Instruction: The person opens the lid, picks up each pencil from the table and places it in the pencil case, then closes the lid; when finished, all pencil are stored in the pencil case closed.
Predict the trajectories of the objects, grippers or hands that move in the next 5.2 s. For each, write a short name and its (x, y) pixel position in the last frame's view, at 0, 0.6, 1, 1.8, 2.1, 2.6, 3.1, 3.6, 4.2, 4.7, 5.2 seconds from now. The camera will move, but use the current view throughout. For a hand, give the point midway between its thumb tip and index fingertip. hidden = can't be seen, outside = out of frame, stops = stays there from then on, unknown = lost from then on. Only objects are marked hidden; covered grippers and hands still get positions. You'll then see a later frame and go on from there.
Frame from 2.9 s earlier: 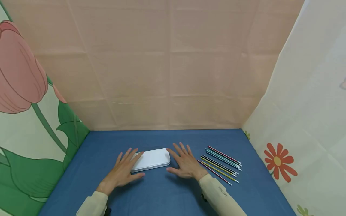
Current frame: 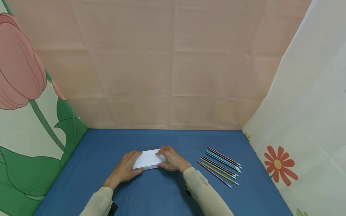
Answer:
left hand: (140, 161) (137, 161) (134, 161) (132, 158) (132, 158) (132, 156) (130, 156) (130, 157) (132, 163) stops
right hand: (155, 160) (154, 160) (156, 156) (161, 149) (162, 144) (163, 142) (160, 146) (159, 152) (158, 155) unknown

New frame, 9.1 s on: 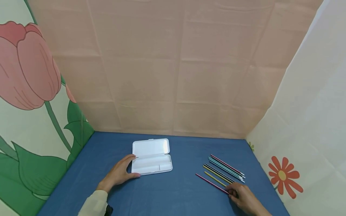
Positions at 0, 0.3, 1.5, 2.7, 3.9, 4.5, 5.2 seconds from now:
red striped pencil: (214, 185) (212, 182) (176, 165) (153, 162) hidden hidden hidden
right hand: (224, 194) (222, 190) (187, 166) (165, 161) (161, 163) (163, 160) (172, 162)

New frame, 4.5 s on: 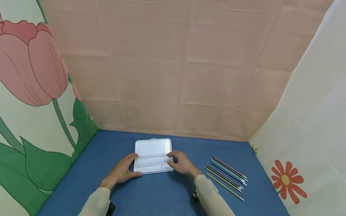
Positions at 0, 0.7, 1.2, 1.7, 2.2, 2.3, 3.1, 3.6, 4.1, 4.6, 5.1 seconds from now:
yellow pencil: (225, 187) (225, 187) (225, 187) (225, 187) (225, 187) (225, 187) (225, 187) (227, 190) (226, 191) (223, 188) (213, 180)
right hand: (165, 160) (174, 162) (181, 166) (194, 170) (210, 177) (212, 179) (223, 192) (224, 192) (225, 193) (224, 192) (216, 183)

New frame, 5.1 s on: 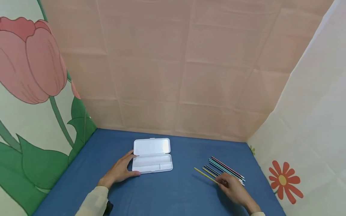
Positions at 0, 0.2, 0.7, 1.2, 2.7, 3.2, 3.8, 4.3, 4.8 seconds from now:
yellow pencil: (212, 179) (206, 176) (192, 168) (180, 163) (153, 160) (150, 161) stops
right hand: (214, 183) (208, 179) (194, 171) (183, 166) (159, 160) (156, 160) (155, 161) (155, 160) (159, 160)

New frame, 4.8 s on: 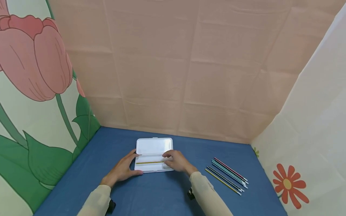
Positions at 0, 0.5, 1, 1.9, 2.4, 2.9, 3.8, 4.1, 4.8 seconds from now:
yellow pencil: (223, 182) (223, 182) (223, 182) (223, 182) (223, 182) (223, 182) (221, 186) (222, 185) (215, 178)
right hand: (161, 160) (168, 163) (179, 168) (211, 177) (223, 184) (224, 189) (224, 192) (225, 191) (217, 182)

